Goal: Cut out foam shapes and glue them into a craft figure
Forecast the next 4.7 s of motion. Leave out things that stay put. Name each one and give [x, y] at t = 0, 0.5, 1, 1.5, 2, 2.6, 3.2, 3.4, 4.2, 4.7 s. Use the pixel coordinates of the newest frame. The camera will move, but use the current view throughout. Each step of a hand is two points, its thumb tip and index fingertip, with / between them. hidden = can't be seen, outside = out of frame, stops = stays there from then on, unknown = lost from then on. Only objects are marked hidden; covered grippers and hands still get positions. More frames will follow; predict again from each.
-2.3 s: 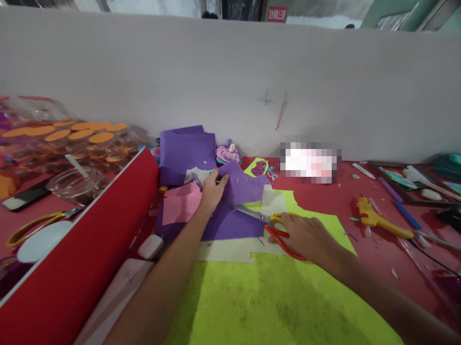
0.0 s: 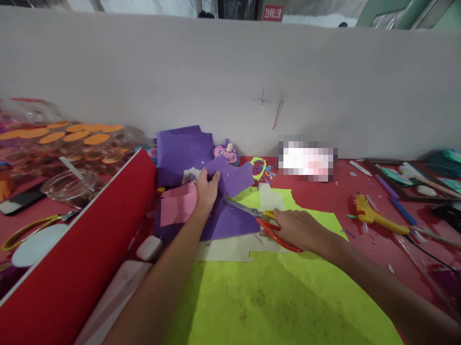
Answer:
red and yellow handled scissors: [261, 217] [259, 214] [260, 214] [262, 215] [261, 214] [264, 211] [255, 210] [255, 209] [261, 213] [291, 202]
left hand: [219, 172]/[217, 172] [218, 172]/[217, 171] [219, 172]/[217, 173] [233, 180]/[228, 172] [227, 175]/[223, 171] [219, 172]/[215, 168] [220, 170]/[216, 167] [219, 170]/[216, 167] [220, 172]/[215, 168] [232, 176]/[231, 171]
right hand: [259, 228]/[275, 224] [252, 223]/[270, 221] [254, 224]/[271, 224] [260, 224]/[275, 225] [257, 223]/[272, 223] [261, 223]/[275, 222] [250, 221]/[265, 219] [248, 219]/[264, 218] [252, 222]/[270, 227] [294, 215]/[301, 201]

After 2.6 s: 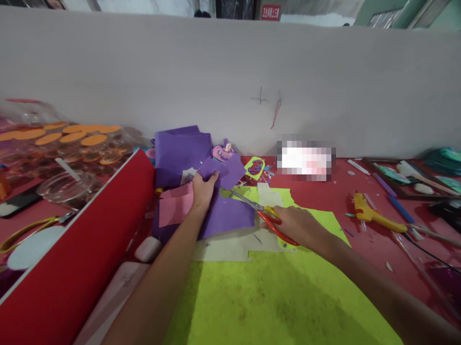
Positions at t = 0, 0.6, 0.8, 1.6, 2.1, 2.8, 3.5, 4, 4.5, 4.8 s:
red and yellow handled scissors: [262, 211] [253, 210] [253, 209] [259, 212] [289, 202] [279, 187] [275, 182] [271, 182] [267, 181] [266, 183]
left hand: [217, 172]/[213, 168] [218, 170]/[214, 167] [217, 170]/[214, 167] [218, 172]/[213, 168] [230, 176]/[229, 171] [234, 181]/[235, 179] [233, 179]/[232, 178] stops
right hand: [259, 222]/[274, 221] [248, 221]/[263, 219] [246, 219]/[262, 218] [251, 222]/[268, 226] [292, 215]/[299, 200] [288, 187]/[286, 178] [284, 185]/[283, 178] unknown

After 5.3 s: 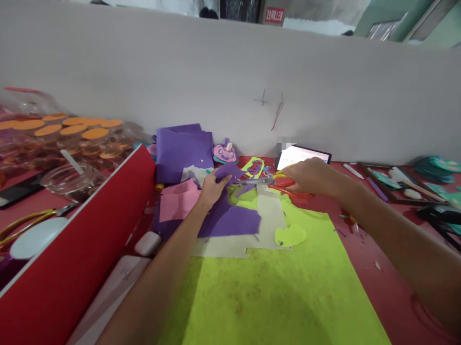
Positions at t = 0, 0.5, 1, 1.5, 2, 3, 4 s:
red and yellow handled scissors: [271, 194] [276, 205] [281, 212] [287, 209] [288, 216] [290, 217] [283, 218]
small purple foam piece: hidden [241, 183] [245, 185] [255, 179] [265, 157] [255, 159] [256, 151]
large purple foam sheet: [221, 218] [230, 216] stops
left hand: [230, 176]/[230, 171] [240, 179]/[238, 174] [248, 195]/[238, 177] [261, 188]/[254, 173] [272, 169]/[268, 164] [269, 169]/[263, 168] [266, 164]/[261, 158]

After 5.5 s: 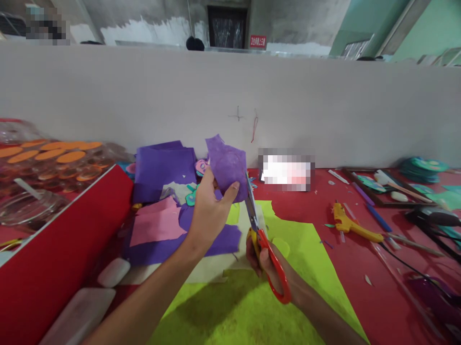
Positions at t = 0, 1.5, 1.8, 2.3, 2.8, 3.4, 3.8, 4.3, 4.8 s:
red and yellow handled scissors: [257, 234] [258, 233] [257, 234] [263, 231] [262, 230] [261, 229] [262, 229] [262, 226] [260, 231]
small purple foam piece: [228, 167] [228, 173] [231, 174] [244, 185] [242, 186] [238, 183] [236, 180] [233, 171] [225, 174]
left hand: [238, 182]/[232, 170] [237, 180]/[236, 181] [237, 182]/[236, 185] [249, 192]/[248, 201] [248, 192]/[244, 201] [243, 189]/[242, 196] [242, 187]/[241, 191] [232, 180]/[225, 171] [227, 177]/[228, 179]
right hand: [263, 251]/[249, 257] [257, 249]/[258, 258] [260, 252]/[250, 260] [267, 247]/[250, 252] [264, 246]/[255, 254] [263, 248]/[259, 255] [263, 246]/[260, 253] [257, 239]/[258, 251] [259, 248]/[257, 258]

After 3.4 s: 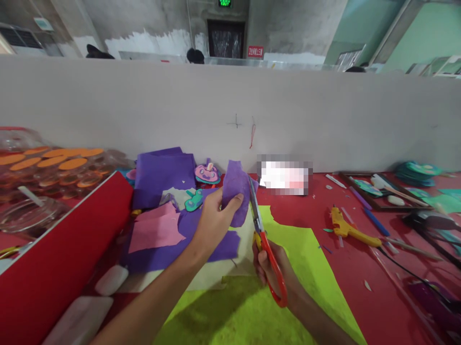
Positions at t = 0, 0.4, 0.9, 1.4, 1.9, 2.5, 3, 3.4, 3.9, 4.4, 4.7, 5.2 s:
small purple foam piece: [236, 189] [235, 186] [232, 177] [224, 181] [221, 185] [234, 198] [233, 197] [232, 197] [229, 195] [226, 192] [224, 187] [221, 182]
left hand: [242, 195]/[241, 202] [240, 192]/[239, 197] [231, 185]/[224, 177] [226, 184]/[227, 185] [231, 185]/[233, 187] [245, 201]/[244, 209] [242, 199]/[242, 210] [242, 199]/[242, 212] [240, 197]/[238, 212] [235, 195]/[233, 212] [232, 192]/[229, 207] [229, 189]/[226, 207]
right hand: [262, 253]/[258, 261] [261, 251]/[259, 259] [256, 244]/[258, 257] [257, 253]/[257, 264] [257, 259]/[250, 266] unknown

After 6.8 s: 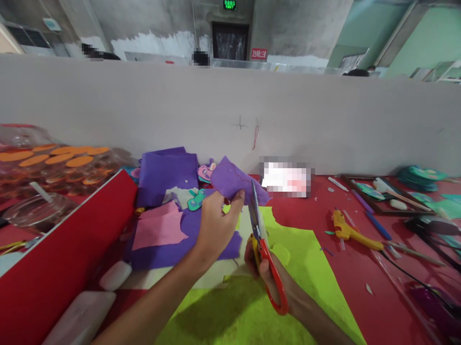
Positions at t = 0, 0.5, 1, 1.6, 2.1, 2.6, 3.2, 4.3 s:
small purple foam piece: [235, 181] [241, 184] [243, 194] [242, 187] [240, 188] [240, 194] [237, 190] [233, 176]
left hand: [241, 192]/[237, 207] [246, 196]/[239, 211] [250, 199]/[250, 206] [246, 197]/[242, 209] [248, 197]/[245, 207] [250, 199]/[249, 207] [248, 197]/[243, 212] [239, 189]/[236, 203]
right hand: [262, 261]/[247, 262] [268, 260]/[249, 260] [269, 257]/[254, 261] [266, 257]/[249, 258] [270, 259]/[254, 262] [269, 258]/[255, 261] [267, 256]/[259, 261] [261, 247]/[260, 261]

